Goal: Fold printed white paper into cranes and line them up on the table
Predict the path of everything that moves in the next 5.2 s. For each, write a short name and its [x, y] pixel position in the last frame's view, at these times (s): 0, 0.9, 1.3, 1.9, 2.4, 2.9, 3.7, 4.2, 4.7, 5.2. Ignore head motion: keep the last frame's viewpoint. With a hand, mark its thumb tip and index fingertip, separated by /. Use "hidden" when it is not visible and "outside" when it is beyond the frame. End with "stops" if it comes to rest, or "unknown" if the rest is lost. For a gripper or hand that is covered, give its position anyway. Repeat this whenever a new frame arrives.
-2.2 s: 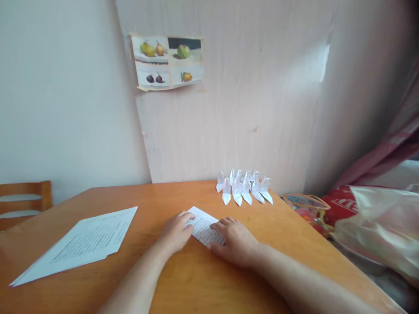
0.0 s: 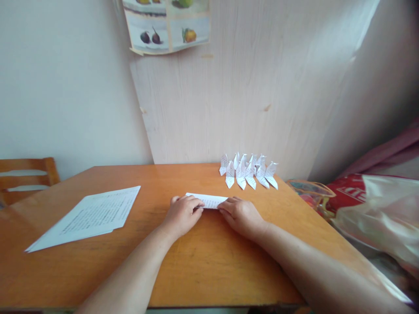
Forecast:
folded printed white paper sheet: [210, 201] [212, 203] [213, 204] [214, 202] [202, 199] [212, 205] [210, 205] [206, 202] [214, 197] [203, 198]
left hand: [200, 209]/[204, 208] [207, 207]/[210, 211] [210, 208]/[212, 212] [207, 206]/[210, 209] [195, 201]/[198, 204] [206, 207]/[209, 210] [200, 209]/[202, 210] [189, 205]/[192, 206] [185, 201]/[186, 202] [195, 198]/[197, 198]
right hand: [222, 210]/[221, 213] [218, 207]/[216, 208] [218, 207]/[216, 210] [222, 205]/[221, 207] [236, 196]/[234, 197] [220, 206]/[217, 206] [223, 207]/[221, 207] [227, 203]/[225, 204] [231, 198]/[229, 200] [217, 214]/[215, 210]

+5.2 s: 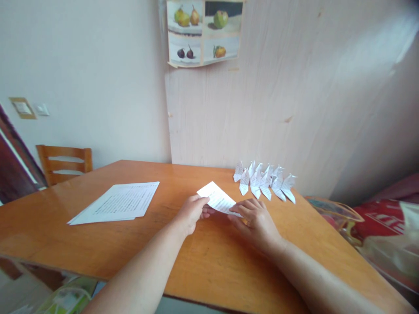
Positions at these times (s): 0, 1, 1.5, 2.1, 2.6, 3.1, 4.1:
folded printed white paper sheet: [219, 200] [237, 222] [237, 225] [231, 232] [232, 233] [232, 236] [230, 237]
left hand: [211, 198]/[213, 199] [211, 193]/[209, 191] [210, 188]/[211, 185] [193, 179]/[200, 197] [211, 209]/[208, 205] [215, 224]/[230, 222] [217, 222]/[230, 221]
right hand: [232, 217]/[230, 213] [239, 208]/[238, 211] [239, 206]/[238, 212] [244, 200]/[245, 209] [245, 209]/[245, 197] [248, 208]/[243, 203] [260, 265]/[234, 220]

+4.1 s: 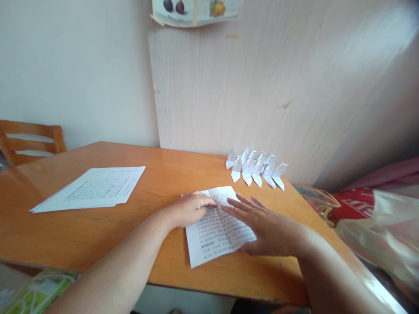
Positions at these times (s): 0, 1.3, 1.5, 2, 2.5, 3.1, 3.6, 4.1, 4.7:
folded printed white paper sheet: [219, 223] [218, 220] [219, 208] [227, 189] [218, 200] [218, 193] [219, 192] [220, 185] [220, 180]
left hand: [206, 209]/[220, 207] [208, 211]/[219, 211] [207, 198]/[215, 198] [198, 191]/[199, 169] [202, 200]/[206, 190] [199, 191]/[199, 195] [201, 193]/[203, 193] [199, 194]/[203, 189] [197, 190]/[202, 183]
right hand: [247, 250]/[224, 207] [247, 240]/[225, 222] [241, 227]/[226, 218] [243, 201]/[232, 201] [235, 220]/[224, 214] [247, 226]/[237, 193] [241, 201]/[236, 202] [241, 192]/[238, 198] [242, 194]/[240, 193]

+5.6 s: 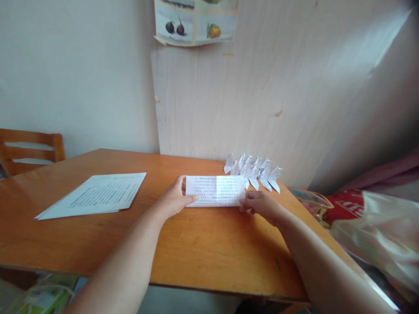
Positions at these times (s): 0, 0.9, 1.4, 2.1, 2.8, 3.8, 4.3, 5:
folded printed white paper sheet: [216, 191] [219, 190] [218, 193] [217, 199] [217, 204] stops
left hand: [197, 196]/[192, 179] [209, 196]/[214, 179] [216, 209]/[224, 196] [216, 213]/[222, 200] [215, 215]/[221, 215] stops
right hand: [240, 202]/[243, 204] [239, 197]/[242, 204] [241, 196]/[244, 203] [232, 210]/[226, 207] [234, 215]/[232, 215] [230, 221]/[229, 218] stops

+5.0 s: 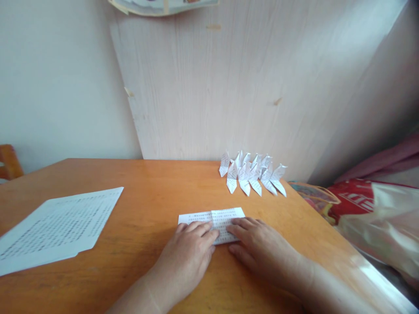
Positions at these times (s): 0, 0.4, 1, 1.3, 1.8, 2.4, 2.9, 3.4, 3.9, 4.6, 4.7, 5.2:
folded printed white paper sheet: [214, 226] [214, 225] [214, 226] [214, 225] [215, 236] [218, 251] stops
left hand: [211, 247]/[222, 240] [210, 245]/[222, 238] [213, 246]/[221, 241] [213, 245]/[221, 236] [217, 257]/[221, 258] [232, 287]/[226, 264] [226, 296]/[225, 254] [229, 300]/[225, 250] [231, 306]/[225, 252] [233, 312]/[224, 252] [232, 310]/[224, 252] [227, 308]/[224, 252]
right hand: [234, 247]/[231, 241] [234, 247]/[232, 240] [235, 247]/[232, 242] [237, 244]/[230, 240] [245, 252]/[241, 253] [234, 265]/[236, 260] [228, 289]/[228, 259] [228, 282]/[228, 251] [236, 282]/[229, 250] [236, 279]/[230, 250] [236, 282]/[229, 253] [234, 291]/[229, 246]

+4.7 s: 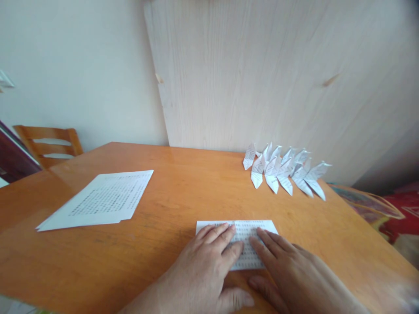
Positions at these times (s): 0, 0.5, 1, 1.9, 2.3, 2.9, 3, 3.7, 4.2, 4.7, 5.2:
folded printed white paper sheet: [238, 242] [238, 241] [240, 245] [242, 250] [241, 249] [239, 251] [238, 252] [241, 254] [241, 247] [238, 248] [235, 243]
left hand: [256, 306]/[247, 246] [249, 301]/[246, 246] [252, 310]/[247, 245] outside/[253, 251] outside/[253, 251] outside/[256, 257] outside/[257, 258] unknown
right hand: [259, 278]/[252, 247] [255, 286]/[251, 240] outside/[253, 241] outside/[256, 239] outside/[257, 238] outside/[260, 241] outside/[261, 242] outside/[261, 262] outside/[292, 269] [267, 232]/[257, 213] [249, 229]/[245, 210]

